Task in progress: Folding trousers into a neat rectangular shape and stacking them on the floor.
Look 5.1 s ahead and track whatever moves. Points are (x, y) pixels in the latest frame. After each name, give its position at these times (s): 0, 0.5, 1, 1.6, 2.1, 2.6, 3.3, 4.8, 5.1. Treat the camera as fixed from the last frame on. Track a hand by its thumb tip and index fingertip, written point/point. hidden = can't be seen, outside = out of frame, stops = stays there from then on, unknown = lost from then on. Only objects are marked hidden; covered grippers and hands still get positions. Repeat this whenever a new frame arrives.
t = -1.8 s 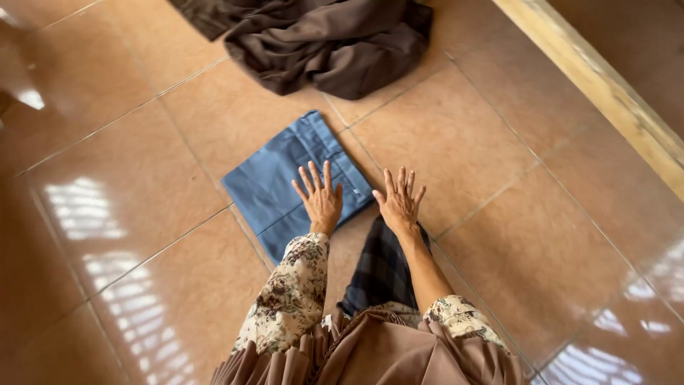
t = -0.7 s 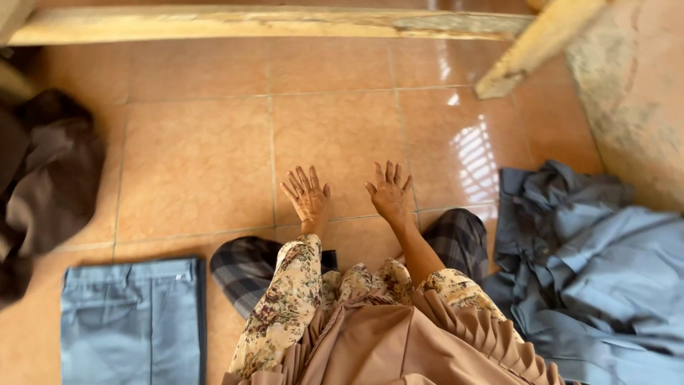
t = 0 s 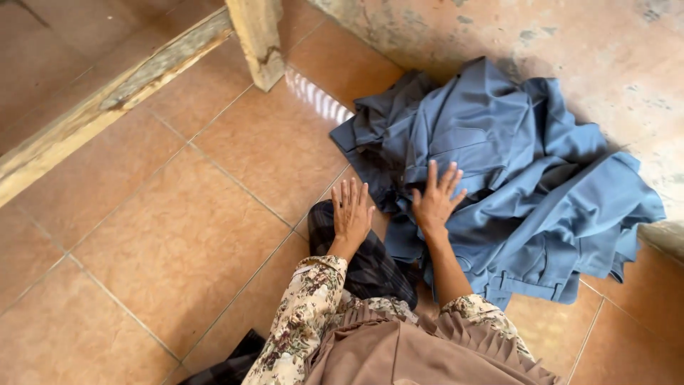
blue trousers: (476, 134) (458, 148) (444, 155) (404, 197) (413, 197) (401, 192) (347, 231) (240, 269) (221, 269)
left hand: (374, 207)/(364, 183) (407, 223)/(386, 190) (325, 192)/(324, 191) (230, 246)/(256, 253) (267, 302)/(262, 300) (271, 292)/(271, 290) (208, 296)/(198, 289) outside outside
right hand: (413, 194)/(433, 163) (367, 175)/(364, 152) (385, 204)/(363, 179) (382, 224)/(374, 213) (331, 206)/(337, 190) (318, 185)/(321, 179) (234, 307)/(234, 306) (266, 255)/(252, 261) (260, 234)/(255, 244)

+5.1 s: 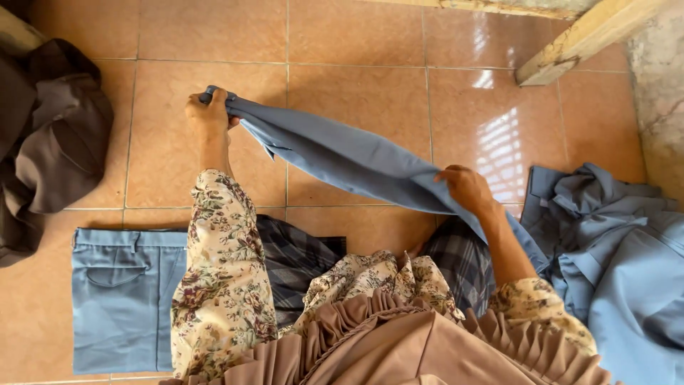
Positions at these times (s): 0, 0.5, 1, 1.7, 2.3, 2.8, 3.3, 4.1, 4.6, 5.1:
blue trousers: (385, 171) (379, 179) (382, 180) (370, 171) (402, 112) (315, 148) (305, 158) (293, 161) (283, 163) (257, 172)
left hand: (219, 92)/(214, 98) (207, 97)/(203, 103) (208, 97)/(205, 104) (211, 88)/(203, 95) (259, 51)/(255, 58) (191, 184)/(179, 189) (275, 164)/(280, 174) (192, 156)/(213, 155) (149, 156)/(172, 155) (147, 166)/(168, 164)
right hand: (450, 179)/(436, 181) (356, 186)/(355, 189) (356, 179)/(345, 181) (369, 188)/(379, 180) (487, 103)/(491, 100) (319, 185)/(319, 187) (339, 184)/(344, 187) (411, 162)/(415, 150) (403, 150)/(404, 155) (336, 195)/(348, 186)

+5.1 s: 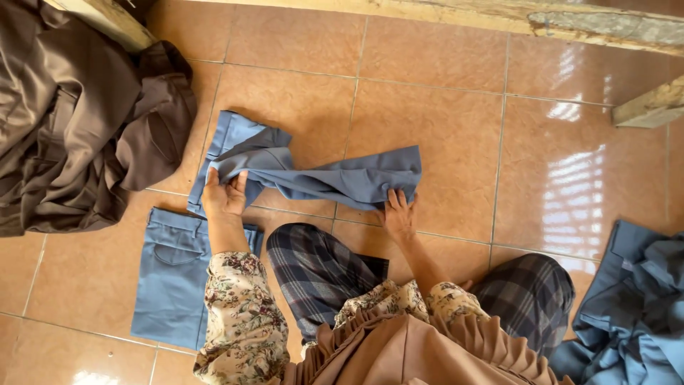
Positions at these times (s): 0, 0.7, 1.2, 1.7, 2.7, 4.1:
blue trousers: (299, 180) (330, 157) (345, 175) (343, 179) (346, 176) (337, 178)
left hand: (205, 168)/(223, 167) (215, 133)/(229, 137) (305, 208)/(290, 215) (393, 210)/(397, 189) (365, 189)/(381, 194) (370, 215)/(361, 192)
right hand: (374, 208)/(387, 200) (503, 148)/(501, 130) (518, 233)/(503, 222) (498, 212)/(516, 214) (408, 200)/(428, 164) (450, 216)/(478, 207)

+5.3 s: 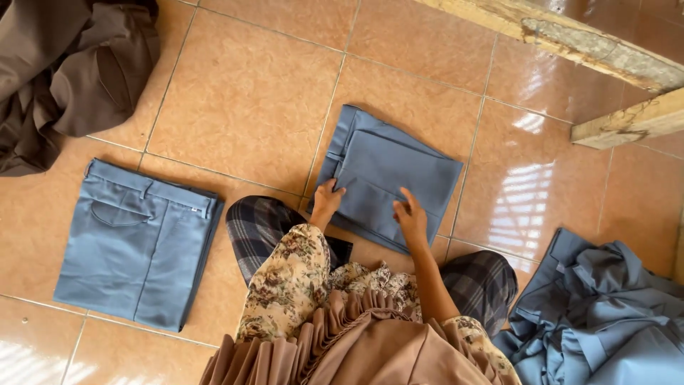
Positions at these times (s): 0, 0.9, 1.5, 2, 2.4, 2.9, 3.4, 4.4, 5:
blue trousers: (387, 180) (390, 174) (390, 174) (390, 174) (382, 184) (377, 180) (398, 178) (237, 177) (161, 249)
left hand: (346, 189)/(337, 180) (352, 179)/(351, 160) (350, 178)/(351, 159) (339, 179)/(318, 162) (344, 195)/(321, 190) (406, 182)/(381, 156) (374, 221)/(354, 221) (161, 258)/(143, 218) (159, 318)/(147, 326)
right hand: (395, 203)/(402, 190) (436, 210)/(454, 201) (442, 167)/(456, 154) (377, 235)/(406, 204) (382, 246)/(402, 208) (378, 222)/(378, 218) (401, 222)/(388, 224) (290, 144)/(295, 112) (193, 221)/(208, 200)

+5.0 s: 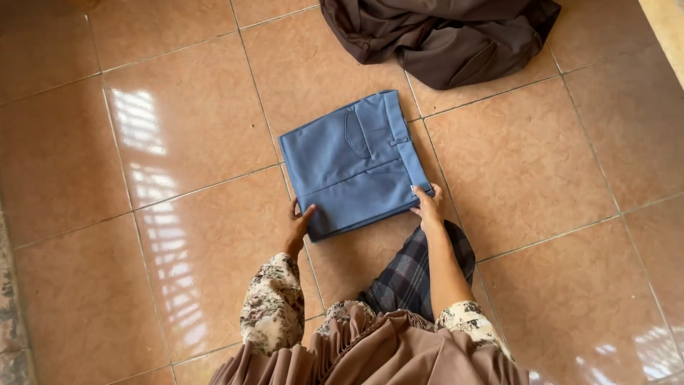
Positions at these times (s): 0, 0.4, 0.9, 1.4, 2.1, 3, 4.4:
left hand: (314, 206)/(296, 197) (311, 208)/(288, 192) (363, 166)/(346, 142) (494, 201)/(492, 170) (606, 360)/(627, 337) outside outside
right hand: (415, 186)/(433, 183) (416, 192)/(430, 184) (407, 181)/(423, 161) (518, 231)/(545, 223) outside outside outside

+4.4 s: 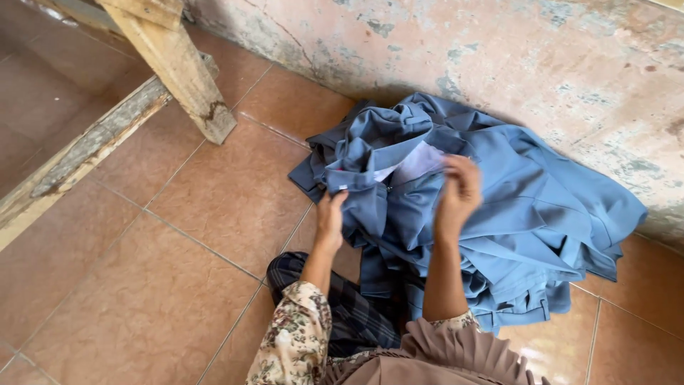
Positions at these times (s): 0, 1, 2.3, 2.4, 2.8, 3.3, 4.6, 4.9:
blue trousers: (449, 187) (405, 212) (396, 236) (389, 235) (370, 249) (319, 275) (193, 367) (180, 381)
left hand: (347, 194)/(342, 183) (286, 259)/(268, 246) (223, 252)/(242, 253) (204, 244)/(225, 243) (118, 261)/(152, 251) outside/(79, 363) outside outside
right hand: (447, 177)/(443, 165) (291, 212)/(287, 206) (259, 279)/(247, 279) (279, 271)/(271, 273) (283, 259)/(291, 251) (262, 290)/(267, 282) outside (247, 338)/(226, 344)

